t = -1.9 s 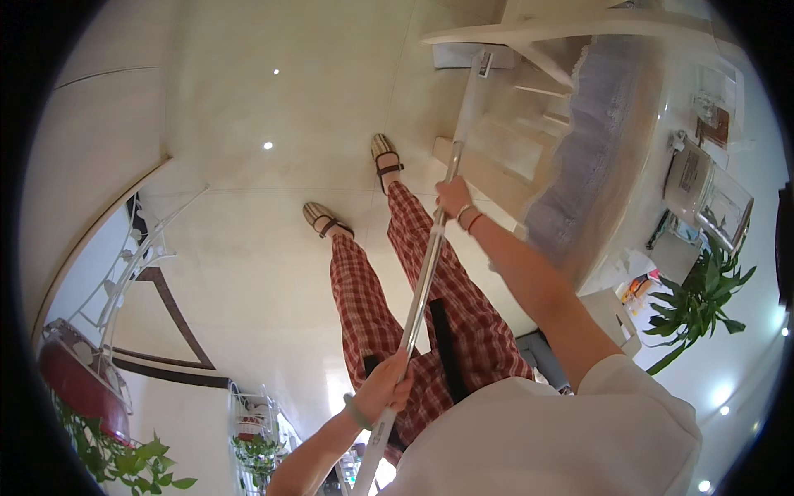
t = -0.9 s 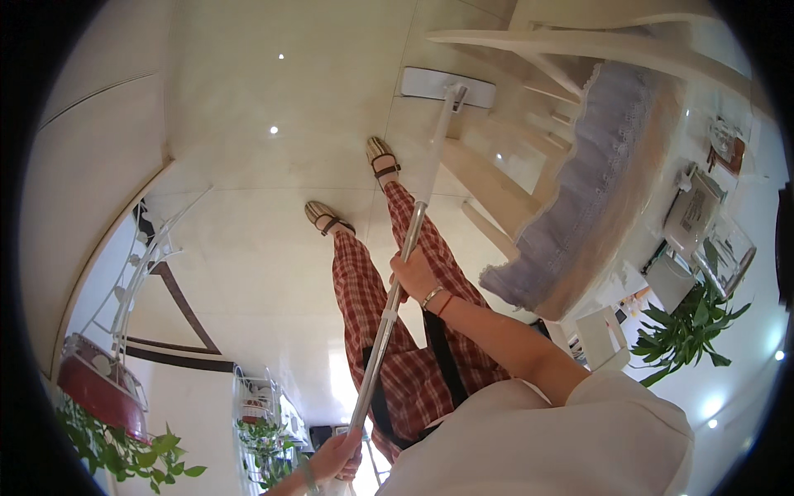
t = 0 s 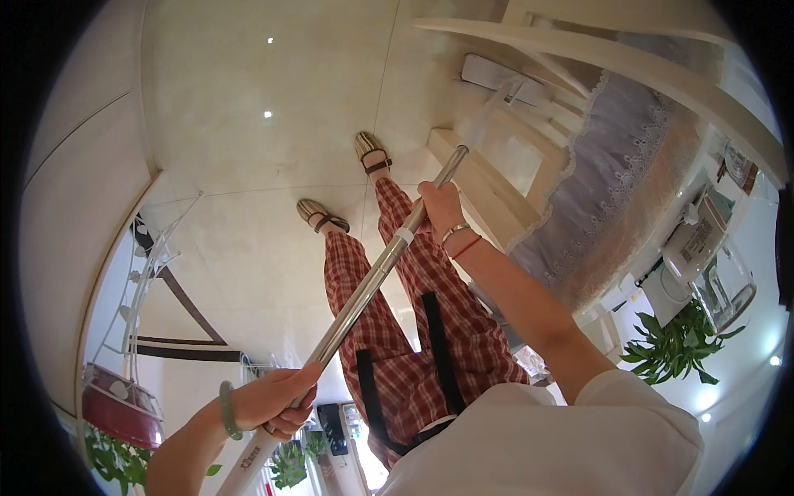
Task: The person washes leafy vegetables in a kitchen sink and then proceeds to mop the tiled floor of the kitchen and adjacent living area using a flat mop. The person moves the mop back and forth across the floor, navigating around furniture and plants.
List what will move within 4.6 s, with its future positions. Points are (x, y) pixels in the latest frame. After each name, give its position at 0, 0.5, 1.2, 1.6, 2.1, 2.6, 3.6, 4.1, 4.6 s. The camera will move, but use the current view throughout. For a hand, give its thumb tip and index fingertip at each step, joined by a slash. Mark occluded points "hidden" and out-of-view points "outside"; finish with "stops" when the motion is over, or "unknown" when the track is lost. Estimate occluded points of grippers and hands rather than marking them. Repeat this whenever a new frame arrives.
white flat mop with a silver handle: (414, 218) (462, 205) (424, 215) (348, 271) (310, 318) (334, 308) (331, 374) (306, 337) (311, 348)
left hand: (313, 364)/(302, 406) (401, 323)/(379, 359) (345, 418)/(349, 434) (318, 445)/(325, 457) (328, 464)/(333, 475) (346, 414)/(355, 425) (380, 453)/(386, 462) (340, 398)/(350, 403) (360, 420)/(367, 426)
right hand: (420, 187)/(421, 196) (473, 166)/(475, 173) (407, 224)/(407, 230) (338, 279)/(344, 276) (305, 335)/(315, 329) (322, 255)/(328, 253) (342, 385)/(346, 384) (284, 290)/(293, 295) (316, 338)/(321, 337)

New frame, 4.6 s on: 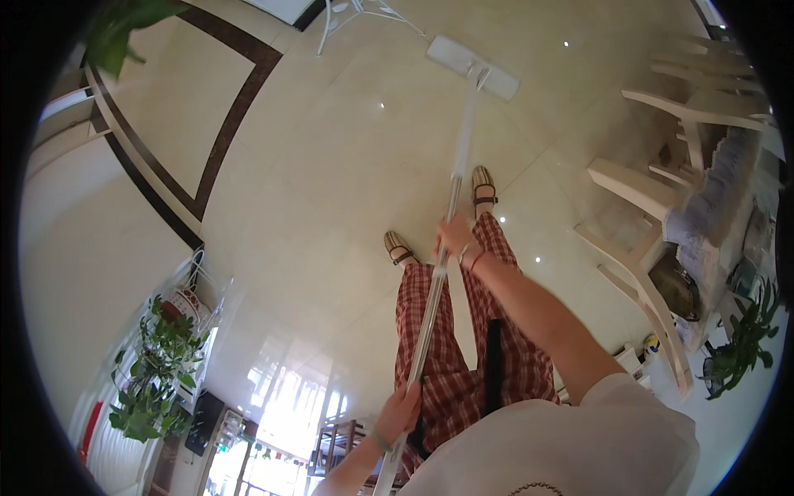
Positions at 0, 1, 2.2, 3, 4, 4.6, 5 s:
white flat mop with a silver handle: (452, 208) (316, 209) (374, 309) (502, 231) (491, 247) (431, 259) (425, 277)
left hand: (415, 385)/(417, 403) (287, 338)/(292, 359) (367, 462)/(369, 477) (470, 325)/(459, 347) (453, 360)/(446, 377) (376, 425)/(379, 447) (371, 455)/(371, 472)
right hand: (435, 219)/(439, 227) (322, 167)/(327, 169) (364, 334)/(368, 342) (509, 174)/(510, 183) (489, 205)/(490, 214) (410, 272)/(416, 274) (408, 300)/(416, 298)

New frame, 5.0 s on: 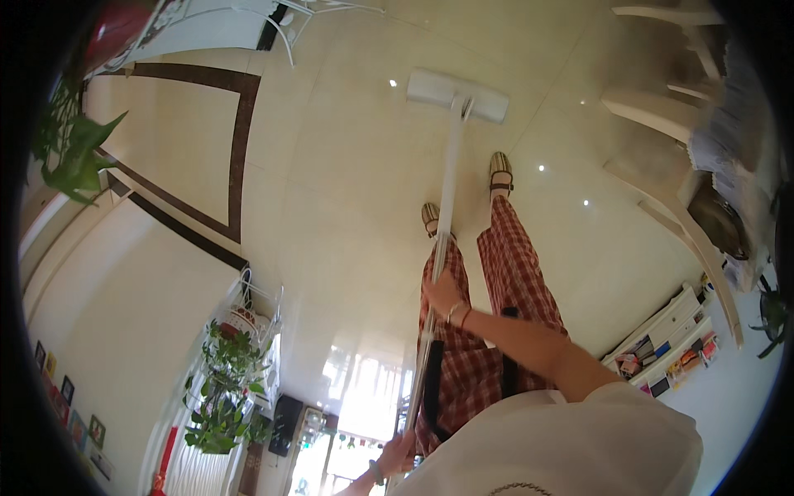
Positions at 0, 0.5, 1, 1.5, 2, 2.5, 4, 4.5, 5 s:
white flat mop with a silver handle: (440, 254) (494, 128) (468, 253) (494, 213) (564, 147) (505, 237) (592, 265) (510, 306) (507, 347)
left hand: (414, 436)/(416, 452) (488, 246)/(486, 281) (415, 414)/(407, 429) (438, 381)/(433, 401) (557, 242)/(548, 273) (444, 387)/(438, 406) (545, 367)/(535, 370) (439, 432)/(433, 432) (438, 445)/(432, 443)
right hand: (427, 281)/(435, 278) (480, 87)/(482, 95) (448, 268)/(453, 274) (472, 226)/(479, 227) (551, 102)/(547, 108) (474, 241)/(469, 248) (598, 208)/(595, 208) (488, 299)/(483, 300) (491, 346)/(492, 352)

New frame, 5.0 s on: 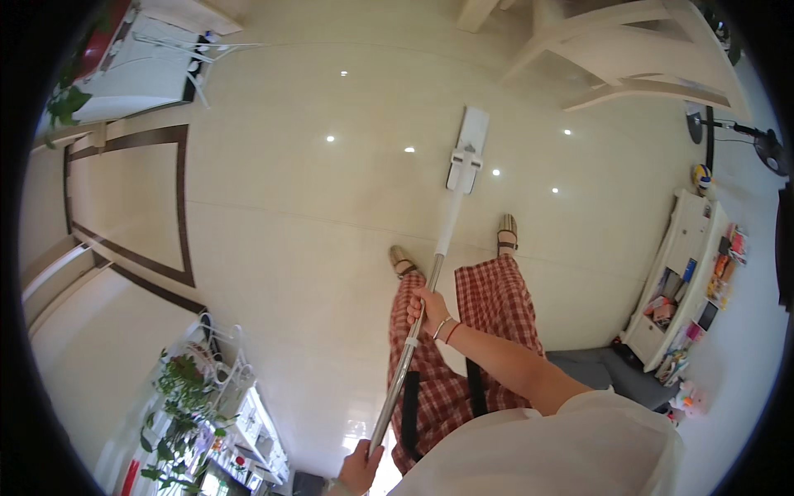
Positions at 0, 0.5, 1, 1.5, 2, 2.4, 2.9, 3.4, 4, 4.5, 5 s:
white flat mop with a silver handle: (433, 278) (535, 217) (571, 164) (505, 289) (541, 287) (578, 264) (439, 238) (429, 235) (577, 286) (473, 285) (399, 301)
left hand: (379, 448)/(374, 449) (529, 345)/(520, 351) (586, 245)/(579, 250) (488, 449)/(481, 452) (509, 441)/(504, 450) (559, 335)/(560, 360) (389, 421)/(399, 447) (401, 435)/(422, 465) (563, 331)/(559, 353) (375, 416)/(369, 444) (331, 470)/outside
right hand: (415, 287)/(421, 295) (523, 184)/(522, 191) (551, 113)/(551, 118) (489, 302)/(490, 312) (528, 298)/(528, 305) (571, 231)/(567, 241) (409, 253)/(413, 261) (397, 251)/(398, 254) (576, 251)/(573, 256) (442, 287)/(442, 291) (361, 315)/(362, 319)

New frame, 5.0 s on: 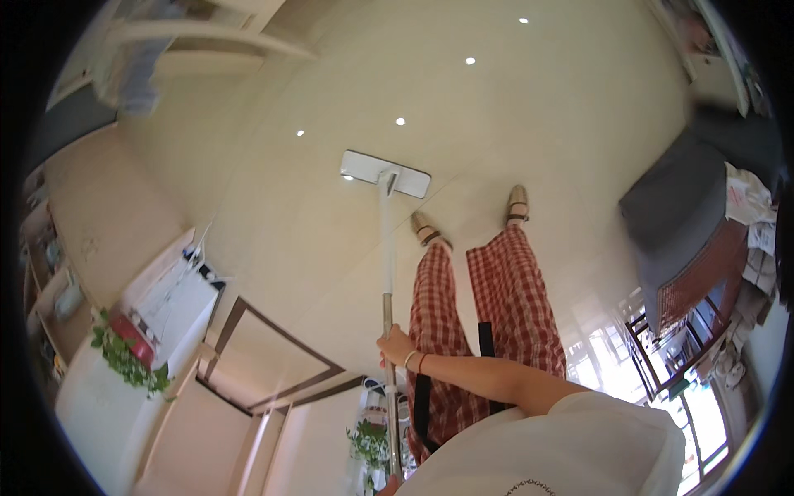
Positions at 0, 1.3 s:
white flat mop with a silver handle: (387, 310) (519, 252)
left hand: (389, 468)/(402, 489) (449, 393)/(448, 418)
right hand: (378, 337)/(386, 336) (493, 254)/(486, 261)

